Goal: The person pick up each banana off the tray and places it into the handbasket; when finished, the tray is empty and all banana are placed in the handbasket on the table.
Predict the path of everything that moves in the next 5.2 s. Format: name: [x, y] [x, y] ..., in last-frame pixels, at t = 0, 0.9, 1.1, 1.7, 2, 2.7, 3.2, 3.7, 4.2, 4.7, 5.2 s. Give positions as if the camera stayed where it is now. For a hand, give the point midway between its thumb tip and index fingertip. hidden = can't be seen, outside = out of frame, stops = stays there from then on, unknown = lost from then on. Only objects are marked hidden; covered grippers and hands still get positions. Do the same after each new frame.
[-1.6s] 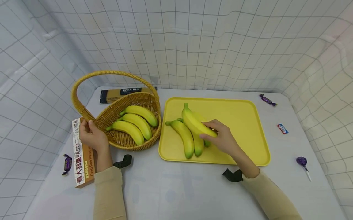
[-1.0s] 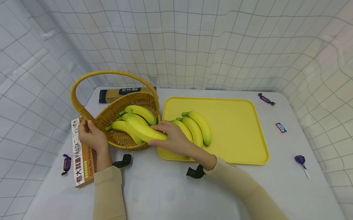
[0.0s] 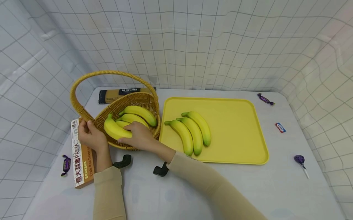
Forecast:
yellow banana: [115, 130] [115, 135] [115, 135] [116, 136] [117, 136] [118, 136] [120, 138] stops
right hand: [115, 134] [114, 139] [115, 140] [116, 141] [115, 138] [119, 132] [141, 131] [176, 122] [197, 116] [198, 118] [198, 120]

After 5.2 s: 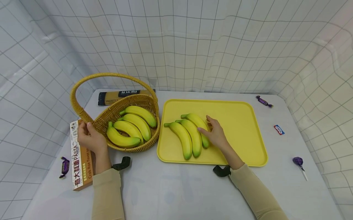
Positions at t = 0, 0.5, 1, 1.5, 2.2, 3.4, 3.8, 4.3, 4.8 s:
yellow banana: [200, 125] [200, 125] [201, 126] [202, 126] [201, 123] [149, 121] [132, 116] [131, 117] [129, 119]
right hand: [197, 122] [196, 123] [197, 124] [198, 124] [196, 121] [145, 121] [130, 115] [126, 115] [125, 118]

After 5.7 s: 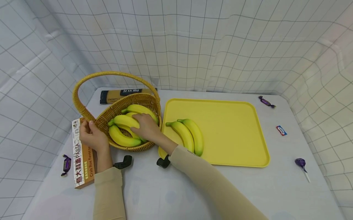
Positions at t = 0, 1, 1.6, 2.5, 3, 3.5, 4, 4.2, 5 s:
right hand: [126, 121] [124, 122] [128, 130] [172, 126] [191, 121] [192, 123] [191, 125] stops

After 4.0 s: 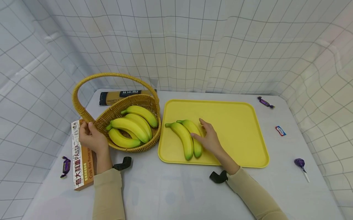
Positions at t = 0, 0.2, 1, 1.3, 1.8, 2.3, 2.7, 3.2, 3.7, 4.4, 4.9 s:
yellow banana: [194, 131] [194, 131] [195, 132] [195, 132] [196, 131] [196, 129] [191, 128] [168, 123] [142, 117] [134, 110] [135, 114]
right hand: [190, 126] [190, 127] [189, 129] [189, 129] [190, 129] [191, 127] [185, 125] [162, 120] [137, 115] [131, 108] [132, 112]

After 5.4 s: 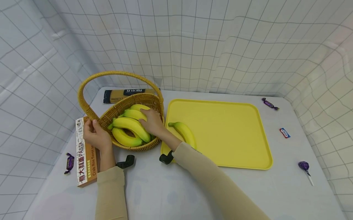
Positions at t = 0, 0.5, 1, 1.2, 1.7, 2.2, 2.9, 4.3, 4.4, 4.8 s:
yellow banana: [138, 116] [139, 116] [139, 117] [139, 117] [144, 120] stops
right hand: [134, 114] [134, 114] [134, 113] [135, 115] [146, 125] [170, 126] [183, 128] [181, 132] stops

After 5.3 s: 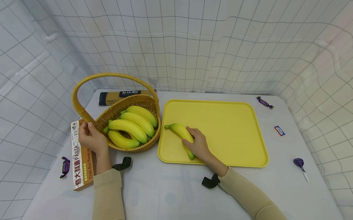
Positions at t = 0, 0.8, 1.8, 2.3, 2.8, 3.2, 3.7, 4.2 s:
yellow banana: [185, 135] [188, 131] [155, 119] [133, 107] [131, 104] [131, 104] [131, 108] [132, 110]
right hand: [179, 133] [182, 129] [153, 119] [134, 109] [132, 105] [132, 106] stops

